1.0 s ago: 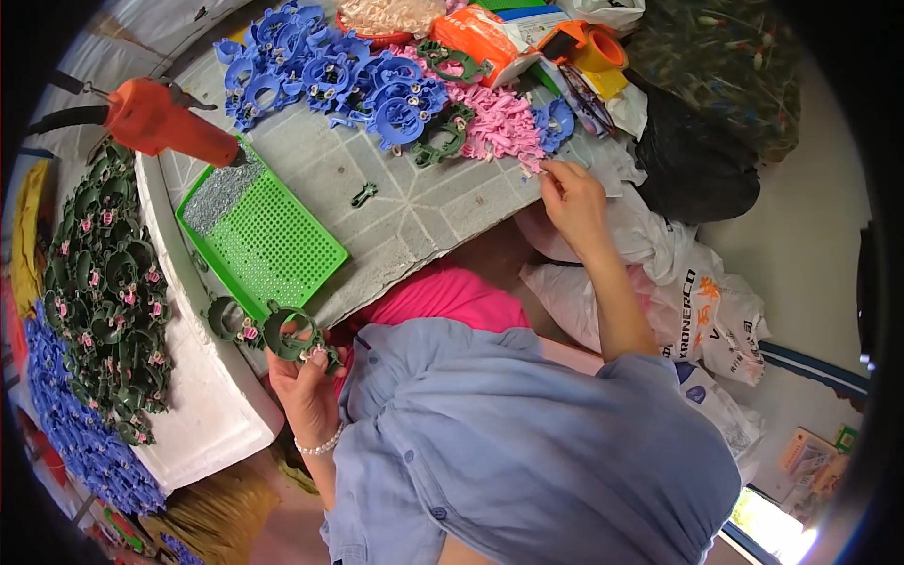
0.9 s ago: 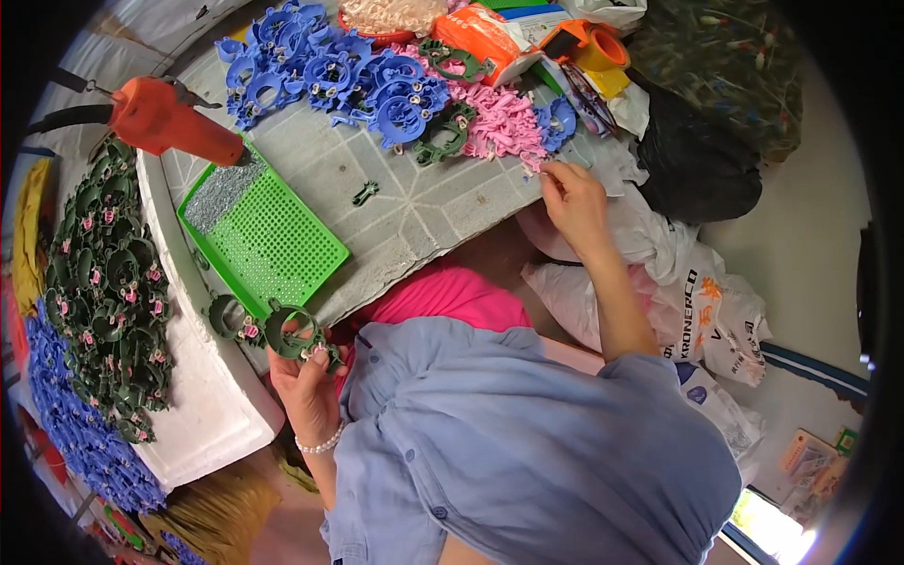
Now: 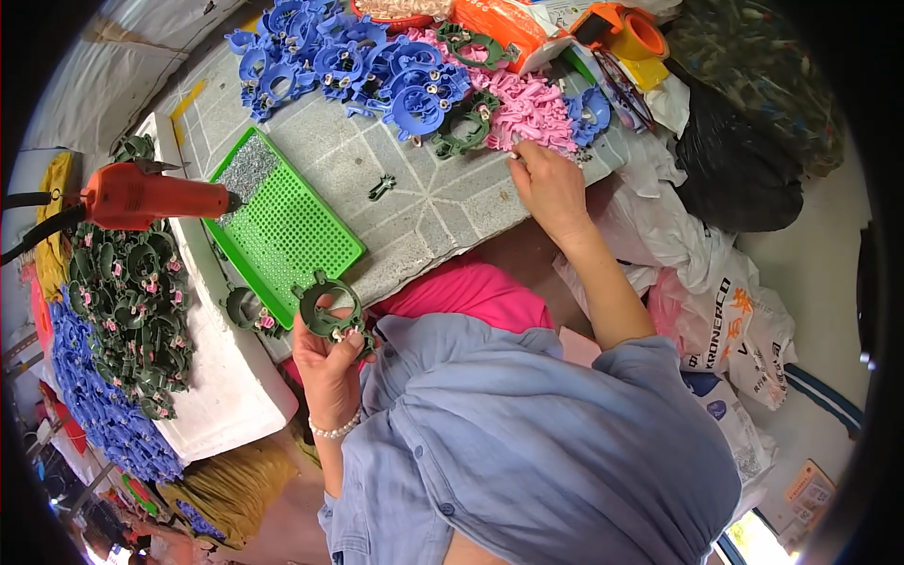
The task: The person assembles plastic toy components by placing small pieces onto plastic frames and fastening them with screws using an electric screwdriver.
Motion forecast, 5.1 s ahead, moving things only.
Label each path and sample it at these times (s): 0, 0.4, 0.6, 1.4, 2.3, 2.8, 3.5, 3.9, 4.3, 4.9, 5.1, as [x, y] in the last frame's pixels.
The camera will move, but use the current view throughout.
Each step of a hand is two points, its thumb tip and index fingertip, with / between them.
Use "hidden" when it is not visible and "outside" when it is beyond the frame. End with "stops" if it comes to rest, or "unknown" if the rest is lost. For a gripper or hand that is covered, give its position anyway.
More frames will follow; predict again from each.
dark green ring-shaped toy frame: [332, 311] [327, 313] [332, 307] [323, 310] [333, 303] [326, 312] [325, 310] [311, 300] [307, 305] stops
small white plastic piece: hidden [559, 161] [579, 154] hidden hidden hidden hidden hidden hidden hidden hidden
left hand: [357, 333]/[325, 295] [350, 331]/[324, 299] [354, 326]/[329, 294] [345, 329]/[320, 299] [355, 326]/[326, 292] [347, 331]/[319, 298] [346, 330]/[321, 301] [336, 329]/[306, 294] [332, 330]/[301, 300] stops
right hand: [517, 162]/[521, 152] [558, 168]/[566, 159] [574, 162]/[582, 152] [560, 76]/[562, 81] [573, 140]/[572, 135] [461, 108]/[461, 91] [389, 70]/[392, 48] [425, 134]/[430, 121] [428, 122]/[429, 117] [445, 120]/[433, 109] [431, 133]/[426, 125]

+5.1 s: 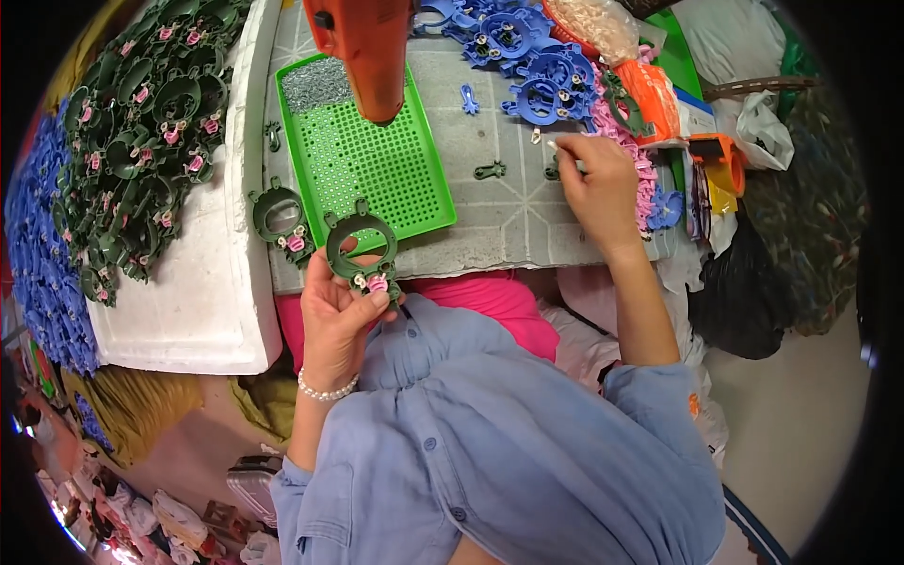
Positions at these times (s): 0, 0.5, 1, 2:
small white plastic piece: [552, 144] [514, 170] [463, 206] [363, 272]
left hand: [385, 292]/[355, 240] [384, 298]/[352, 244] [380, 289]/[347, 238] [383, 288]/[335, 244]
right hand: [562, 153]/[563, 144] [542, 143]/[539, 139] [496, 214]/[480, 197] [397, 267]/[398, 261]

